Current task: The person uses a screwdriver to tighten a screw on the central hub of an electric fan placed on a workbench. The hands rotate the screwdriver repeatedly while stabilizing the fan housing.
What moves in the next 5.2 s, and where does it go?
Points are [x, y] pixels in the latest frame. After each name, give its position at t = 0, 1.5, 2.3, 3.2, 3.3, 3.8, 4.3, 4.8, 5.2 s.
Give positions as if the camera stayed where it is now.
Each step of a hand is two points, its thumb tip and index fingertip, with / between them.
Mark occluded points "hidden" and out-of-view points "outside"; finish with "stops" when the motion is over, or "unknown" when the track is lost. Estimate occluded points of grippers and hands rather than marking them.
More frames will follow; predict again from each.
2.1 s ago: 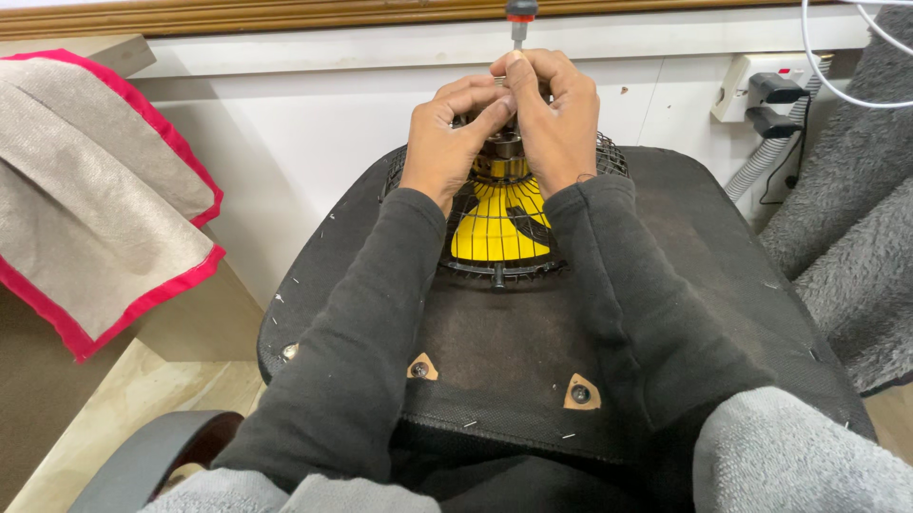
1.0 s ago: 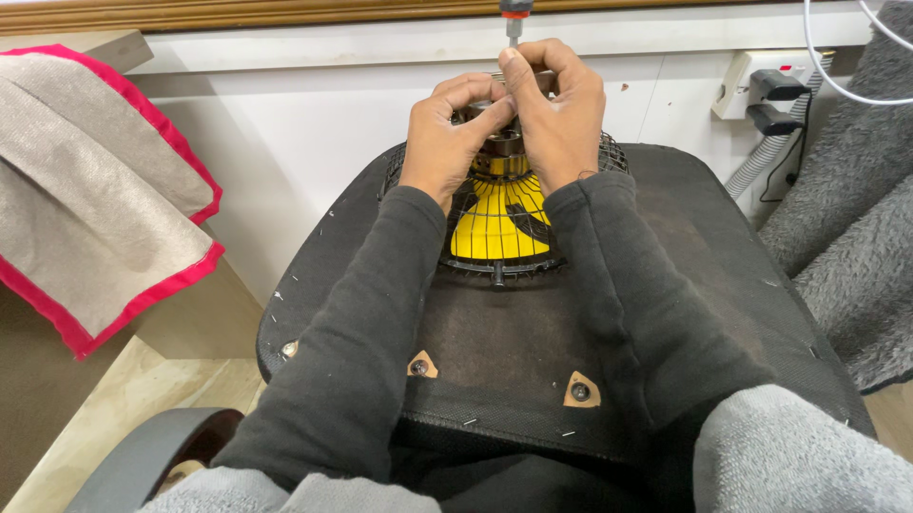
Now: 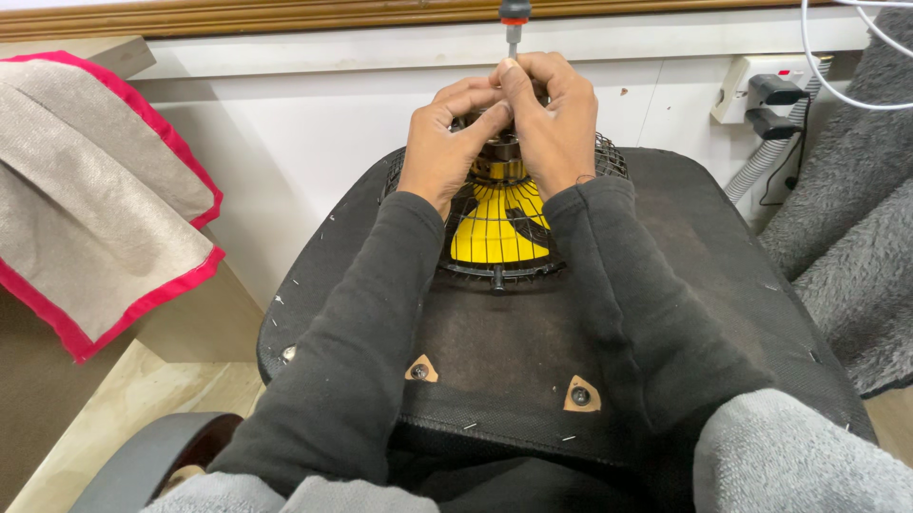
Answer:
red and black screwdriver: [514, 31] [511, 32] [519, 34] [514, 33] [515, 34] [520, 33] [610, 26] [584, 62] [582, 62]
left hand: [507, 110]/[510, 97] [504, 110]/[509, 99] [506, 110]/[512, 99] [507, 111]/[510, 100] [510, 113]/[511, 104] [509, 112]/[509, 107] [471, 91]/[474, 77] [439, 118]/[447, 107] [444, 138]/[446, 132]
right hand: [506, 66]/[500, 78] [510, 68]/[500, 72] [513, 63]/[501, 82] [512, 59]/[499, 73] [509, 70]/[505, 74] [507, 64]/[499, 80] [591, 44]/[572, 68] [581, 79]/[569, 103] [582, 76]/[571, 102]

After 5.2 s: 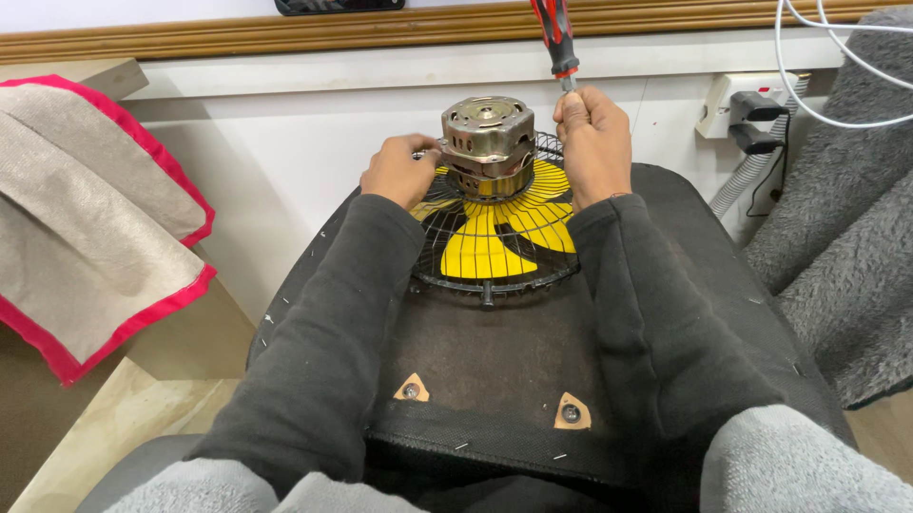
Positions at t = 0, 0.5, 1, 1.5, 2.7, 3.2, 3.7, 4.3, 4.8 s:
red and black screwdriver: [568, 81] [607, 66] [583, 77] [609, 61] [533, 52] [511, 55] [504, 57] [519, 55] [511, 56]
caged electric fan with yellow blades: [489, 200] [487, 207] [505, 220] [506, 212] [507, 200] stops
left hand: [436, 154]/[437, 147] [418, 158]/[403, 161] [452, 166]/[434, 181] [516, 224]/[503, 234] [508, 134]/[516, 118] [507, 130]/[512, 115] stops
right hand: [568, 94]/[558, 119] [609, 76]/[593, 101] [590, 89]/[578, 114] [610, 75]/[592, 90] [521, 67]/[507, 81] [505, 92]/[501, 81] [503, 86]/[492, 96] [513, 81]/[508, 91] [506, 85]/[495, 98]

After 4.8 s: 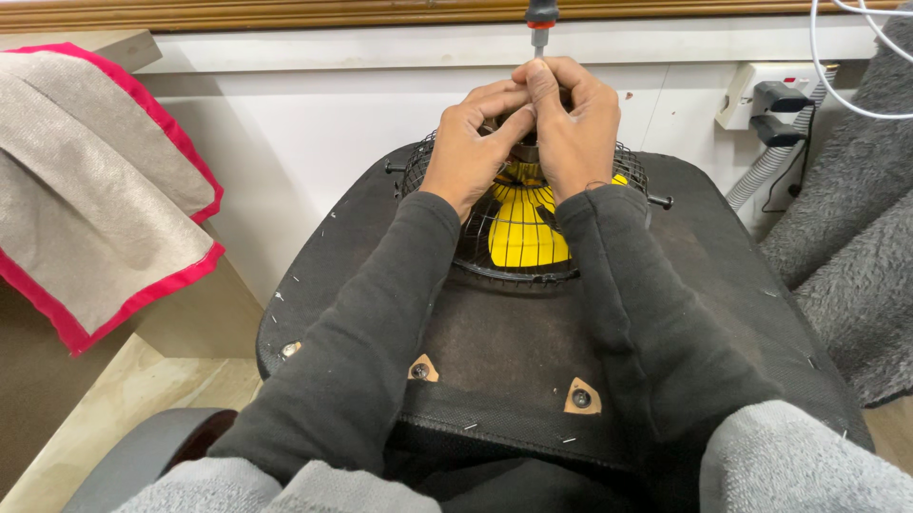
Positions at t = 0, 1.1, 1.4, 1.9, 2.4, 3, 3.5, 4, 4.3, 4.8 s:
right hand: [533, 65]/[520, 79] [534, 65]/[536, 64] [534, 65]/[532, 70] [533, 65]/[520, 76] [531, 68]/[530, 71] [537, 68]/[547, 67] [536, 67]/[536, 74] stops

